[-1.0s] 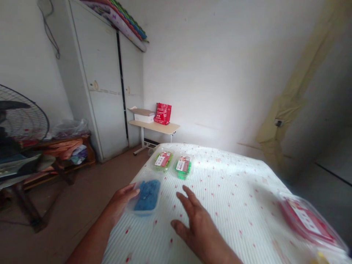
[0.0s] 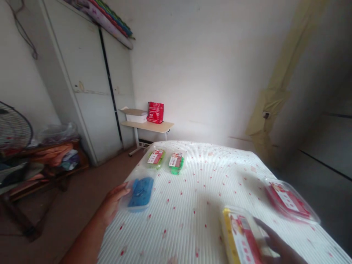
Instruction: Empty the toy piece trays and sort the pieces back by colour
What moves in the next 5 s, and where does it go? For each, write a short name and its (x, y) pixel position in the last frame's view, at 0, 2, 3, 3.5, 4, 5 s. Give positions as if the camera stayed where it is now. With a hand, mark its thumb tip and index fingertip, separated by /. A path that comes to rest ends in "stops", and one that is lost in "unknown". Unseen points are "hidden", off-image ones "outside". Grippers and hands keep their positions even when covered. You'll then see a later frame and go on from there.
clear tray for red pieces: (288, 202) (243, 220) hidden hidden (118, 252) (182, 236)
labelled clear lid of red tray: (290, 198) (244, 218) hidden hidden (118, 250) (183, 227)
red toy pieces: (287, 204) (242, 222) hidden hidden (119, 254) (183, 244)
left hand: (131, 192)/(133, 183) (116, 188)/(122, 184) (112, 192)/(118, 187) (112, 192)/(118, 187) (93, 204)/(102, 199) unknown

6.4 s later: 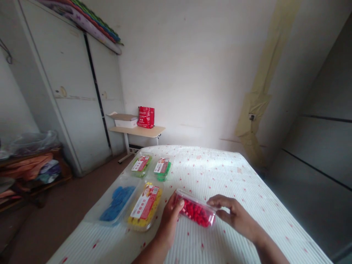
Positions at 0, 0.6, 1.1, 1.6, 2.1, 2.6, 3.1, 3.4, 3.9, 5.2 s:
clear tray for red pieces: (195, 210) (195, 210) (196, 211) (196, 212) (203, 217) (201, 213) (198, 208) (197, 207) (196, 204) (195, 207)
labelled clear lid of red tray: (196, 200) (197, 200) (195, 200) (193, 199) (194, 200) (207, 192) (223, 192) (225, 197) (232, 197) (235, 238)
red toy pieces: (196, 213) (196, 212) (197, 216) (197, 215) (205, 220) (202, 215) (199, 210) stops
left hand: (183, 201)/(186, 194) (183, 200)/(187, 196) (185, 205)/(186, 190) (184, 203)/(185, 192) (189, 207)/(189, 194) (186, 210)/(189, 190) (182, 206)/(181, 187) (180, 197)/(176, 188) (180, 189)/(183, 199) (170, 200)/(177, 190)
right hand: (215, 208)/(209, 207) (217, 206)/(212, 203) (212, 209)/(205, 207) (194, 197)/(195, 200) (186, 197)/(183, 190) (195, 180)/(190, 176) (221, 178)/(214, 173) (224, 186)/(218, 185) (236, 186)/(230, 185) outside/(224, 251)

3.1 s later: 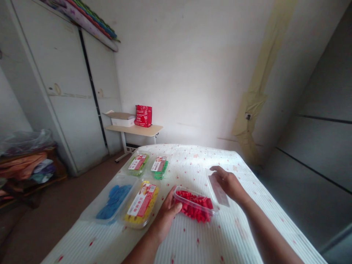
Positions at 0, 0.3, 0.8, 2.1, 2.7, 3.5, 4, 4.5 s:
clear tray for red pieces: (194, 205) (194, 204) (193, 202) (192, 205) (200, 203) (228, 174) stops
labelled clear lid of red tray: (218, 189) (220, 194) (228, 194) (230, 234) (229, 240) (229, 240) (233, 243) (234, 244)
left hand: (179, 203)/(178, 185) (177, 195)/(173, 186) (176, 188)/(179, 197) (167, 198)/(174, 188) (168, 205)/(174, 192) (179, 217)/(180, 207) (190, 237)/(195, 237) (179, 226)/(181, 228)
right hand: (217, 176)/(211, 172) (220, 183)/(214, 183) (231, 184)/(225, 183) outside/(219, 246) (225, 225)/(222, 226) (230, 182)/(231, 176) (242, 225)/(240, 222) (247, 222)/(244, 223)

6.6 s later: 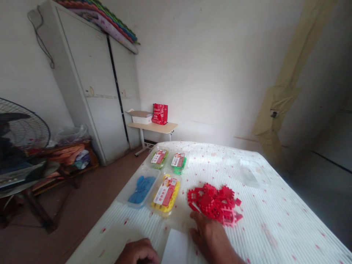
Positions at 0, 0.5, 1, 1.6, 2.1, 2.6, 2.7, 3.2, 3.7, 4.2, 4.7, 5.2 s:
clear tray for yellow pieces: (167, 194) (167, 192) (183, 193) (196, 195) (196, 197) (196, 197) (196, 197) (208, 195) (228, 199) (218, 198) (185, 195) (159, 219)
labelled clear lid of red tray: (176, 247) (176, 247) (162, 234) (165, 231) stops
labelled clear lid of yellow tray: (166, 191) (167, 190) (188, 188) (203, 192) (205, 194) (207, 194) (207, 192) (226, 190) (240, 185) (234, 185) (238, 183) (242, 187)
yellow flower-shaped toy pieces: (167, 197) (167, 195) (180, 194) (194, 199) (196, 199) (194, 198) (194, 198) (207, 193) (224, 198) (224, 207) (212, 198) (212, 198)
right hand: (196, 231)/(189, 219) (168, 215)/(169, 215) (197, 201)/(194, 199) (212, 203)/(209, 197) (212, 190)/(213, 200) (215, 189)/(215, 185) (214, 192)/(212, 184) (241, 186)/(240, 182) (258, 186)/(257, 181) (244, 187)/(242, 181) (241, 197)/(239, 187) (242, 203)/(242, 193)

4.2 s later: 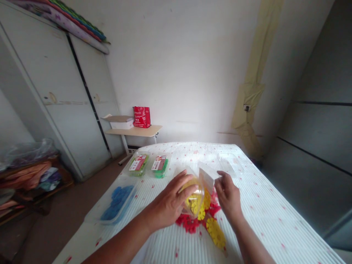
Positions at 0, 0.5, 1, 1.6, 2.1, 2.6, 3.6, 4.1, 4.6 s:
clear tray for yellow pieces: (193, 197) (161, 200) (131, 232) (109, 239) (126, 215) (150, 210) (203, 155) (195, 159) (206, 163)
labelled clear lid of yellow tray: (207, 181) (210, 178) (215, 181) (187, 188) (155, 235) (143, 262) hidden hidden hidden
yellow flower-shaped toy pieces: (200, 204) (189, 197) stops
left hand: (187, 205)/(197, 190) (153, 212)/(160, 188) (137, 248)/(116, 215) (117, 253)/(79, 225) (132, 226)/(102, 201) (145, 232)/(121, 201) (156, 219)/(147, 198) (154, 224)/(151, 203) (155, 222)/(152, 203)
right hand: (217, 181)/(216, 175) (216, 191)/(215, 182) (218, 196)/(219, 186) (199, 199)/(210, 183) (162, 245)/(170, 223) (179, 232)/(176, 217) (202, 161)/(201, 161) (210, 164)/(206, 164) (219, 173)/(216, 171)

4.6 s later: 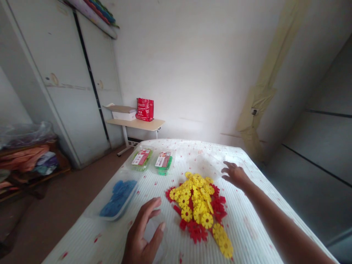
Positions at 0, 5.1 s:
clear tray of blue pieces: (116, 198) (191, 201)
clear tray for yellow pieces: (212, 164) (221, 168)
left hand: (159, 224)/(157, 203) (133, 261)/(135, 226)
right hand: (225, 176)/(222, 174) (218, 228)/(209, 219)

